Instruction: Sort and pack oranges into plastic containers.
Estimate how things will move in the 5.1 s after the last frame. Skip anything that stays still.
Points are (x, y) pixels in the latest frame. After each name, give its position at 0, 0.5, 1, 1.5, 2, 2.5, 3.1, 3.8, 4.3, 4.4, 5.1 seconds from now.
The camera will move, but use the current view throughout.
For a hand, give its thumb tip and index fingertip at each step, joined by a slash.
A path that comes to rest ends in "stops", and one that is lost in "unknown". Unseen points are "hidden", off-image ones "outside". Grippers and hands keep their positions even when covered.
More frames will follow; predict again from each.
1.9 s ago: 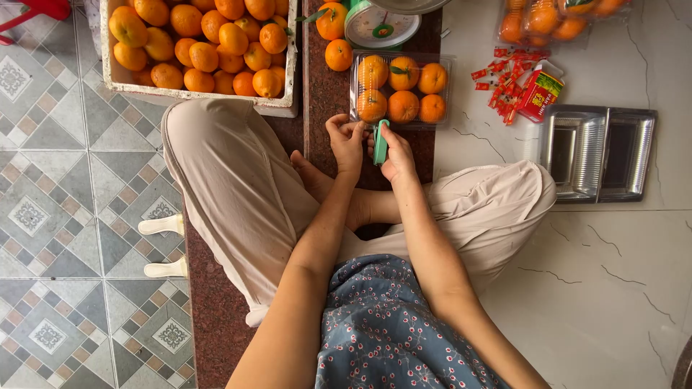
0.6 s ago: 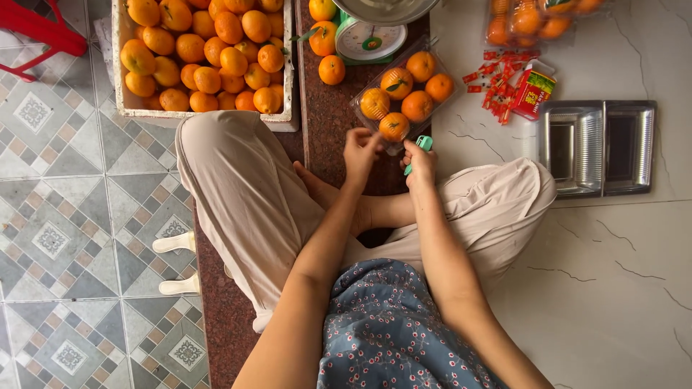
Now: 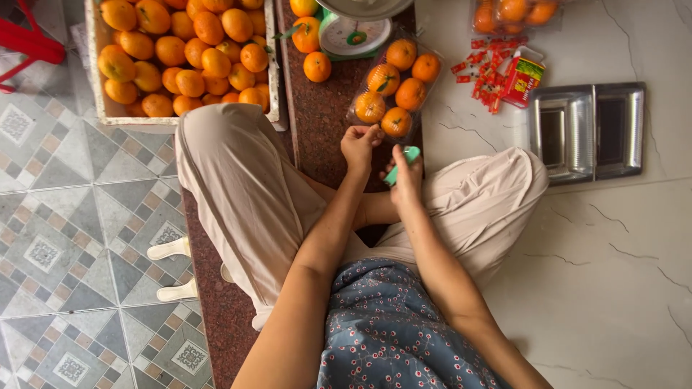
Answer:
mint green stapler: (403, 162) (384, 156) (386, 151) (386, 150) (387, 150) (409, 165) (437, 101) (655, 98) (638, 74) (617, 66) (558, 62)
clear clamshell pack of six oranges: (396, 88) (399, 87) (402, 87) (402, 89) (396, 92) (388, 92) (361, 140) (531, 118) (537, 75) (522, 64) (518, 7)
left hand: (375, 124)/(370, 129) (383, 126)/(373, 131) (384, 128)/(374, 131) (384, 129)/(376, 133) (383, 130)/(377, 135) (378, 127)/(372, 129) (361, 129)/(349, 142) (554, 80)/(538, 80) (617, 81)/(599, 36) (609, 106)/(627, 60) (377, 146)/(377, 128)
right hand: (396, 146)/(400, 151) (390, 139)/(382, 140) (391, 138)/(383, 133) (392, 137)/(385, 131) (389, 136)/(387, 135) (408, 151)/(406, 154) (425, 108)/(433, 118) (636, 95)/(643, 104) (636, 57)/(633, 66) (604, 58)/(600, 64) (541, 49)/(547, 50)

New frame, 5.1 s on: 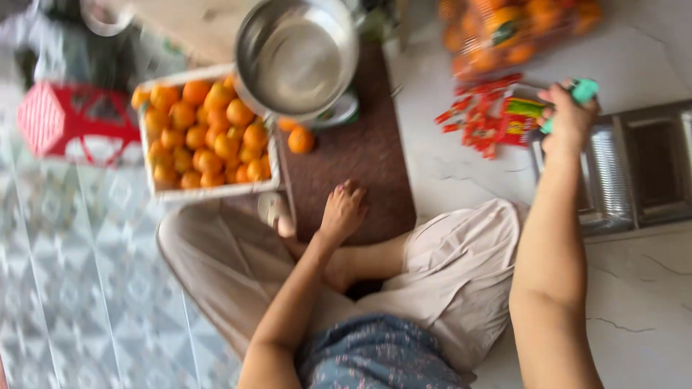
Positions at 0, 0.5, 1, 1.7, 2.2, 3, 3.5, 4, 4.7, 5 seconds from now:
mint green stapler: (578, 97) (643, 167) (638, 210) (625, 209) (622, 211) (637, 212) (638, 219) (689, 234) (457, 142) (481, 165)
open clear plastic clamshell container: hidden hidden (619, 160) (622, 167) (630, 163) (641, 158) (643, 163) outside (389, 175) (386, 165)
left hand: (364, 207)/(363, 191) (368, 209)/(358, 206) (295, 218)/(290, 217) (416, 183)/(413, 176) (553, 119)/(551, 113) (566, 111)/(572, 95) (594, 110)/(587, 109) (584, 134)/(577, 119) (323, 186)/(329, 167) (321, 181)/(322, 159)
right hand: (553, 86)/(563, 84) (620, 154)/(636, 158) (615, 199)/(639, 212) (608, 200)/(634, 207) (610, 201)/(633, 203) (627, 197)/(647, 200) (625, 205)/(644, 206) outside (436, 160)/(469, 133) (459, 163)/(472, 159)

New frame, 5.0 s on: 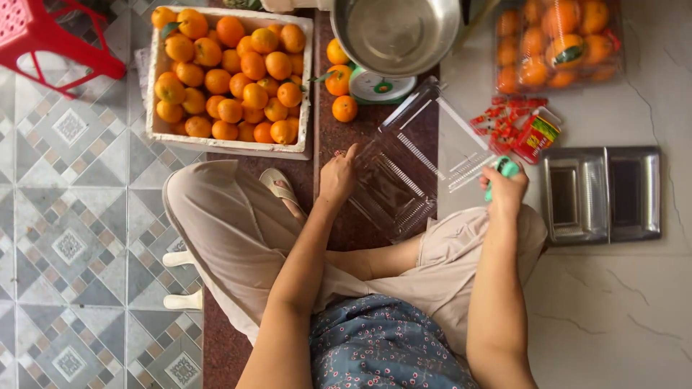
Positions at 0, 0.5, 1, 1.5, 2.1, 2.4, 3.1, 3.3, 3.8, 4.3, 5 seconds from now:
mint green stapler: (503, 173) (469, 113) (455, 117) (451, 125) (481, 114) (478, 120) (479, 120) (481, 113) (492, 119) (501, 127) (454, 122)
open clear plastic clamshell container: (416, 160) (395, 142) (385, 151) (385, 151) (428, 131) (427, 138) (421, 143) (420, 137) (421, 137) (426, 142) (430, 121)
orange: (253, 65) (253, 65) (253, 65) (260, 69) (380, 130) (381, 147) (410, 153) stops
orange: (278, 65) (278, 65) (278, 65) (278, 65) (278, 65) (278, 65) (278, 65) (278, 65) (278, 65) (279, 59) (398, 131)
yellowish orange: (265, 40) (265, 40) (265, 40) (265, 40) (265, 40) (265, 40) (265, 40) (265, 40) (268, 37) (269, 60) (269, 60)
left hand: (350, 165)/(355, 143) (358, 168)/(339, 146) (272, 106)/(258, 91) (269, 81)/(255, 47) (392, 135)/(379, 103) (387, 157)/(384, 127) (412, 154)/(407, 114) (321, 86)/(305, 76) (278, 37)/(260, 15) (281, 63)/(273, 39) (406, 142)/(399, 113)
right hand: (483, 169)/(495, 167) (451, 112)/(464, 98) (438, 119)/(450, 106) (436, 129)/(442, 125) (470, 114)/(476, 113) (472, 122)/(479, 120) (468, 121)/(475, 118) (468, 115)/(477, 114) (475, 124)/(479, 129) (485, 130)/(494, 133) (442, 131)/(460, 112)

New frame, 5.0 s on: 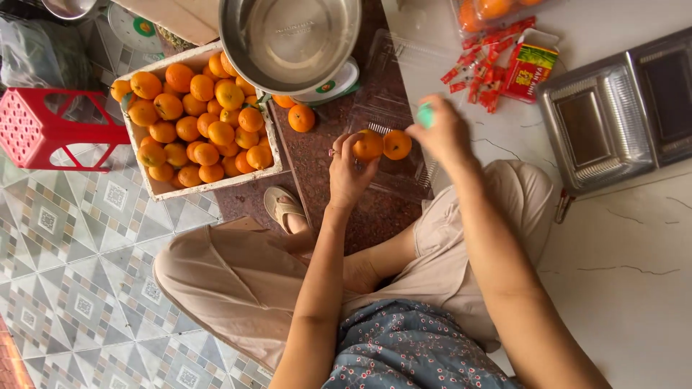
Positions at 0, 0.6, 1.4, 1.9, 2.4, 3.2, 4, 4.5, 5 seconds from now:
mint green stapler: (426, 115) (420, 142) (453, 144) (488, 116) (478, 113) (465, 117) (453, 120) (453, 122) (452, 126)
open clear plastic clamshell container: (398, 124) (393, 126) (408, 134) (415, 126) (410, 128) (406, 121) (403, 119) (404, 119) (399, 124)
orange: (397, 145) (416, 143) (424, 146) stops
orange: (368, 145) (385, 141) (393, 140) stops
large orange: (245, 65) (245, 65) (245, 65) (245, 65) (226, 71) (366, 152) (366, 152) (363, 142) (254, 137)
left hand: (377, 158)/(359, 133) (389, 160)/(379, 132) (362, 168)/(338, 138) (230, 103)/(205, 87) (230, 81)/(206, 59) (363, 167)/(365, 137) (376, 169)/(364, 130) (360, 157)/(360, 127) (268, 144)/(238, 131)
right hand: (416, 128)/(430, 102) (413, 158)/(422, 128) (434, 153)/(448, 132) (466, 119)/(495, 95) (458, 123)/(489, 96) (446, 118)/(466, 101) (438, 129)/(462, 118) (440, 134)/(458, 123) (443, 139)/(457, 125)

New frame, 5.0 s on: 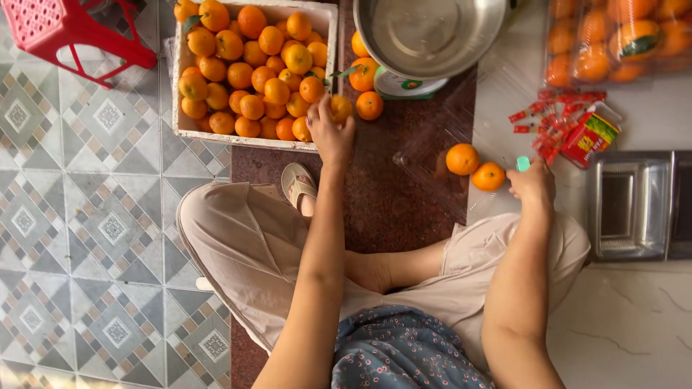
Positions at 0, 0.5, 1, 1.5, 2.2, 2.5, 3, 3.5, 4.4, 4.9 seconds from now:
mint green stapler: (522, 164) (528, 167) (534, 168) (541, 165) (525, 159) (519, 158) (517, 158) (511, 158) (503, 141) (514, 133)
open clear plastic clamshell container: (470, 146) (469, 155) (471, 168) (472, 176) (462, 159) (460, 154) (470, 142) (452, 153) (458, 127) (470, 120)
large orange: (338, 108) (357, 8) stops
small orange: (186, 11) (186, 11) (186, 11) (187, 14) (256, 58) (382, 130) (414, 112) (395, 99) stops
orange with a leaf: hidden hidden hidden hidden (270, 91) (293, 98) (333, 110) (375, 122) stops
orange with a dark stem mark: (228, 45) (228, 45) (228, 45) (228, 45) (228, 45) (228, 45) (228, 45) (228, 45) (423, 121) (444, 117)
left hand: (351, 119)/(330, 97) (357, 19)/outside (226, 7)/outside (194, 8)/(173, 7) (234, 56)/(262, 53) (384, 128)/(374, 107) (425, 131)/(422, 97) (250, 72)/(231, 63) (424, 133)/(425, 98) (441, 130)/(454, 104)
right hand: (509, 173)/(525, 165) (510, 171)/(531, 165) (514, 169)/(534, 166) (521, 167)/(535, 166) (508, 161)/(524, 153) (504, 160)/(520, 154) (506, 162)/(523, 153) (498, 160)/(516, 153) (496, 147)/(514, 135) (509, 138)/(526, 126)

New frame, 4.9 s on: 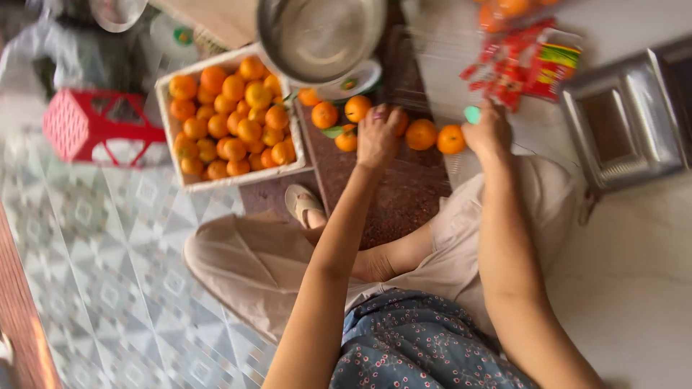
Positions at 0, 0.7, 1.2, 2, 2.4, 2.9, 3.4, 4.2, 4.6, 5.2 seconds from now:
mint green stapler: (472, 115) (382, 161) (383, 148) (406, 135) (417, 132) (446, 119) (432, 122) (416, 120) (426, 80) (445, 89)
open clear plastic clamshell container: (427, 113) (387, 142) (377, 131) (393, 140) (393, 149) (393, 149) (393, 149) (393, 149) (405, 157) (396, 151)
orange: (421, 135) (421, 135) (421, 135) (398, 133) (398, 145) stops
orange with a dark stem mark: (396, 121) (374, 134) stops
orange: (183, 86) (156, 78) (189, 123) (400, 164) (391, 174) stops
yellowish orange: (186, 147) (186, 147) (186, 147) (186, 147) (186, 147) (159, 144) (199, 137) (285, 133) (391, 75) (364, 44)
orange: hidden hidden hidden hidden hidden hidden hidden (301, 156) (403, 99) (381, 69)
left hand: (397, 134)/(400, 107) (166, 92)/(132, 66) (201, 115)/(165, 117) (399, 170)/(394, 155) (381, 169)/(357, 152) (170, 151)/(135, 136) (216, 133)/(180, 132) (279, 140)/(274, 130) (386, 76)/(385, 73) (377, 43)/(344, 32)
right hand: (469, 121)/(482, 104) (373, 168)/(375, 151) (376, 154)/(379, 138) (404, 142)/(405, 120) (406, 139)/(411, 119) (432, 125)/(438, 110) (419, 125)/(425, 112) (406, 119)/(415, 98) (423, 87)/(429, 58) (436, 97)/(459, 78)

